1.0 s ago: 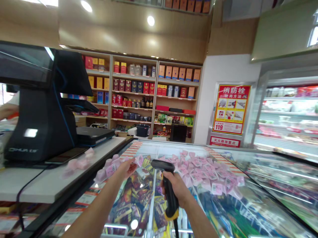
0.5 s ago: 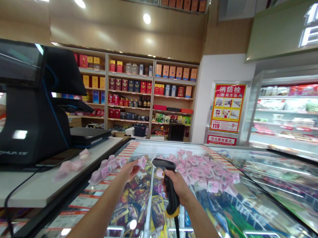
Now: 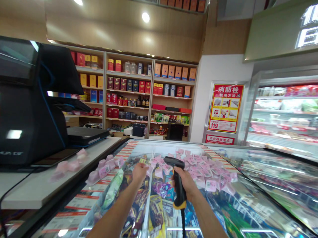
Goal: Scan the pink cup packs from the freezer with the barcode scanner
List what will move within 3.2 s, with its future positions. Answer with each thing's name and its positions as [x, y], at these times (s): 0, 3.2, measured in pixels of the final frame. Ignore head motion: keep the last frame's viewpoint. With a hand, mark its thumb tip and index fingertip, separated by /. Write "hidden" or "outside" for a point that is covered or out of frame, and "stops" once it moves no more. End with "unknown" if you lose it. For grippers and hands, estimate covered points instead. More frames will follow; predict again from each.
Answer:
black and yellow barcode scanner: [178, 182] [168, 182]
left hand: [146, 164]/[144, 164] [123, 161]/[120, 158]
right hand: [175, 167]/[173, 177] [165, 167]/[164, 174]

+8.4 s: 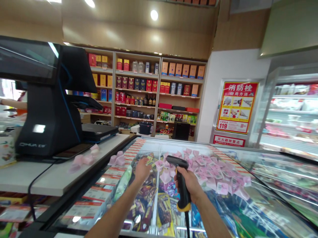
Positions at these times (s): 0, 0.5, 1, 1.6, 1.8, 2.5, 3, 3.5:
black and yellow barcode scanner: [182, 183] [177, 182] [177, 186] [177, 189] [181, 186] [178, 184] [170, 184] [170, 189]
pink jelly cup: [120, 161] [126, 162] [142, 165] [144, 164] [149, 171] hidden hidden hidden
pink jelly cup: [113, 160] [113, 160] [113, 160] [113, 160] [113, 160] [113, 160] [125, 159] [135, 159]
left hand: [150, 162]/[148, 161] [126, 161]/[124, 160] [137, 163]/[140, 163] [138, 163]/[143, 163] [144, 168]/[148, 169] [125, 161]/[128, 154] [121, 161]/[120, 159] [132, 155]/[133, 155]
right hand: [178, 167]/[176, 176] [174, 166]/[171, 175] [173, 169]/[171, 178] [174, 170]/[170, 176] [178, 168]/[175, 178] [175, 167]/[171, 177] [167, 168]/[164, 179] [165, 170]/[163, 182]

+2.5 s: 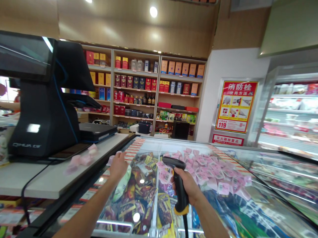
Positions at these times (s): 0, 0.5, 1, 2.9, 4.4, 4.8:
black and yellow barcode scanner: [179, 185] [171, 185] [171, 191] [177, 179] [192, 181] [187, 182]
pink jelly cup: [112, 160] [124, 160] [135, 159] hidden hidden hidden
pink jelly cup: [119, 155] [119, 155] [119, 155] hidden [150, 170] hidden
bunch of pink jelly cups: hidden hidden hidden [166, 171] [166, 171] [176, 177]
left hand: [124, 161]/[127, 154] [120, 162]/[118, 159] [132, 155]/[133, 155] [126, 154]/[124, 152] [151, 165]/[149, 163] [171, 169]/[163, 160]
right hand: [176, 168]/[172, 178] [167, 169]/[165, 180] [166, 171]/[164, 183] [174, 164]/[171, 173] [187, 164]/[184, 175] [184, 165]/[181, 175]

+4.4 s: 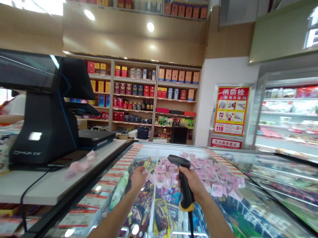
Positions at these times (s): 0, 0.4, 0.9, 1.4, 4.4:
black and yellow barcode scanner: [184, 182] [181, 184] [184, 181] [159, 175] [179, 172]
bunch of pink jelly cups: [163, 175] [171, 181] [176, 182] [177, 176] [177, 176]
left hand: [148, 170]/[145, 168] [167, 173]/[160, 165] [178, 173]/[174, 164] [157, 168]/[160, 167] [168, 172]/[169, 161]
right hand: [180, 167]/[177, 177] [177, 168]/[174, 178] [183, 167]/[179, 176] [156, 162]/[155, 164] [178, 161]/[175, 163]

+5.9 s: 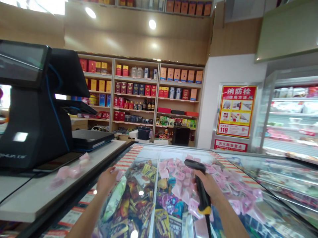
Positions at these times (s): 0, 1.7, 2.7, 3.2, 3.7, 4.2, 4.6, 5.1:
black and yellow barcode scanner: [201, 187] [196, 199] [198, 195] [206, 195] [200, 201] [190, 206] [190, 205] [196, 198]
pink jelly cup: [118, 175] [105, 177] stops
pink jelly cup: hidden [158, 170] [129, 174] [120, 176] stops
left hand: [117, 170]/[116, 169] [154, 177]/[156, 169] [123, 175]/[125, 172] [154, 177]/[154, 168] unknown
right hand: [193, 170]/[194, 178] [189, 177]/[185, 186] [191, 175]/[189, 185] [200, 176]/[198, 184] [194, 179]/[190, 187] [183, 183]/[181, 198] [184, 183]/[181, 193] [190, 178]/[186, 186]

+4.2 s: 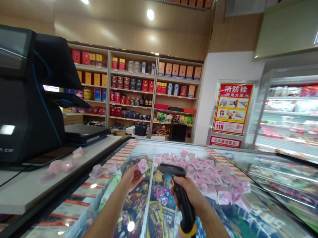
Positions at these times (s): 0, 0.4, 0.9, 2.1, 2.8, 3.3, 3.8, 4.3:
black and yellow barcode scanner: [181, 197] [182, 196] [187, 190] [181, 199] [181, 196] [186, 192] [187, 190] [188, 190]
pink jelly cup: [143, 165] [138, 166] hidden [105, 165] stops
pink jelly cup: hidden hidden hidden [144, 170] [133, 170] [119, 166] stops
left hand: [137, 163]/[141, 168] [135, 163]/[137, 167] [120, 168]/[117, 160] [144, 176]/[144, 166] [132, 171]/[133, 168] [115, 169]/[117, 162] [149, 168]/[146, 158] [156, 163]/[154, 163]
right hand: [175, 176]/[173, 190] [176, 176]/[173, 186] [182, 171]/[179, 179] [175, 178]/[172, 188] [176, 176]/[173, 188] [182, 173]/[178, 182] [183, 171]/[181, 179] [184, 171]/[180, 179]

